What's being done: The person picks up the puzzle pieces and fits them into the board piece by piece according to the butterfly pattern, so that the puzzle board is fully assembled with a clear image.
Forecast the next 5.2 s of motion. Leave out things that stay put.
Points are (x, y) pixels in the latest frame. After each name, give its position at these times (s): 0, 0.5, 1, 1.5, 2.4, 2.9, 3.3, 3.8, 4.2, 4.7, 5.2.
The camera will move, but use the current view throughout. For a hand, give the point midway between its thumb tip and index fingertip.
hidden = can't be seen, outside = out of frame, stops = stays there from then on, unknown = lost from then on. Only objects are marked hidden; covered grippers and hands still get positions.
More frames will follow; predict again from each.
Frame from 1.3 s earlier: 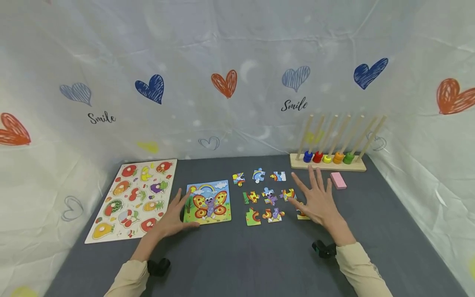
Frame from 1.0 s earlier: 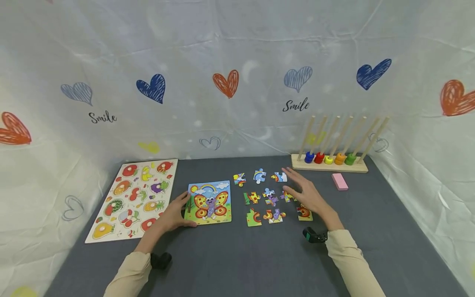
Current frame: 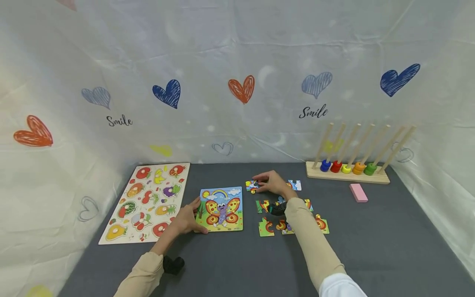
puzzle piece with yellow sun: (252, 186) (249, 185) (234, 191) (211, 195) (208, 195) stops
right hand: (253, 185) (251, 184) (237, 191) (221, 195) (211, 197) (209, 197) (207, 198) (207, 198) (233, 187) (281, 177) (273, 180)

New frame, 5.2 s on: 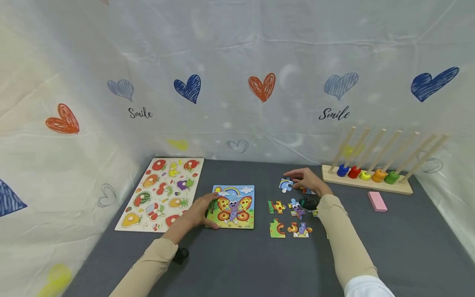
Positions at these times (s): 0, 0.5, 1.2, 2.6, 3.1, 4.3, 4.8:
blue puzzle piece with rainbow: (286, 185) (283, 186) (281, 185) (238, 193) (231, 194) stops
right hand: (287, 181) (285, 184) (284, 185) (242, 190) (233, 193) (233, 191) (263, 182)

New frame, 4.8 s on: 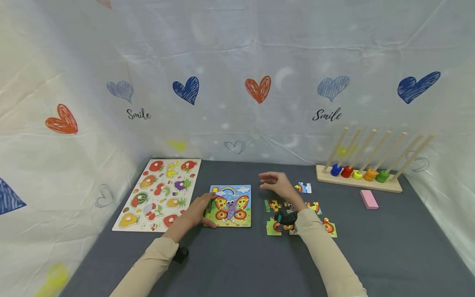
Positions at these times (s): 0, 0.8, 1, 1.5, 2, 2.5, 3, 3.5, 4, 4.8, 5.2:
puzzle piece with cloud and wing tip: (304, 187) (304, 188) (304, 187) (301, 186) (301, 185) (302, 186) (292, 185) (277, 185) (258, 187) (244, 192) (243, 192)
right hand: (259, 181) (309, 182) (306, 183) (303, 183) (304, 185) (307, 184) (297, 183) (282, 184) (263, 185) (244, 190) (244, 192)

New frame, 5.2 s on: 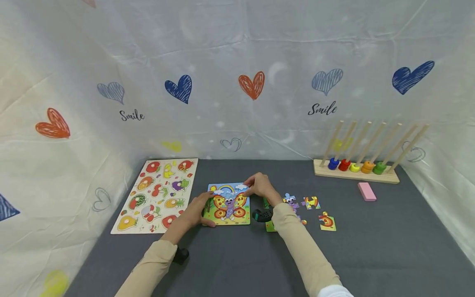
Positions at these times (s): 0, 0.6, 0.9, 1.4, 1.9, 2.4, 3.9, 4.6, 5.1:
green and yellow wing puzzle piece: (266, 203) (266, 203) (266, 203) (266, 203) (266, 203) (266, 203) (269, 197) (246, 199) (230, 203)
right hand: (242, 190) (239, 185) (237, 188) (233, 190) (234, 190) (252, 183) (271, 198) (249, 199) (234, 203)

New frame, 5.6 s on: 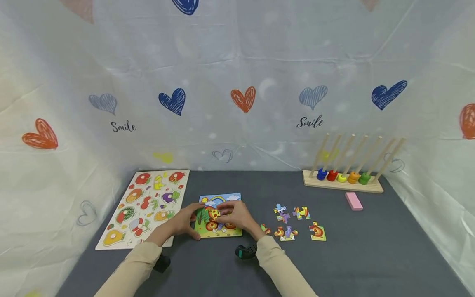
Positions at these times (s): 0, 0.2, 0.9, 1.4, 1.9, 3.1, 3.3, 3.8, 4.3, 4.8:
right hand: (214, 215) (211, 215) (208, 213) (206, 212) (207, 212) (257, 205) (275, 205) (286, 210) (284, 208) (282, 203)

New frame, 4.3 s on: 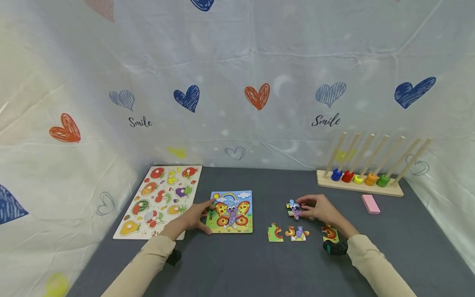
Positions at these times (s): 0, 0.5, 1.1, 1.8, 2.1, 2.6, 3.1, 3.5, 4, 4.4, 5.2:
purple butterfly face puzzle piece: (294, 210) (290, 204) (268, 203) (236, 209) (233, 209) stops
right hand: (296, 208) (293, 203) (271, 202) (240, 206) (234, 208) (231, 208) (230, 210) (230, 210) (230, 209) stops

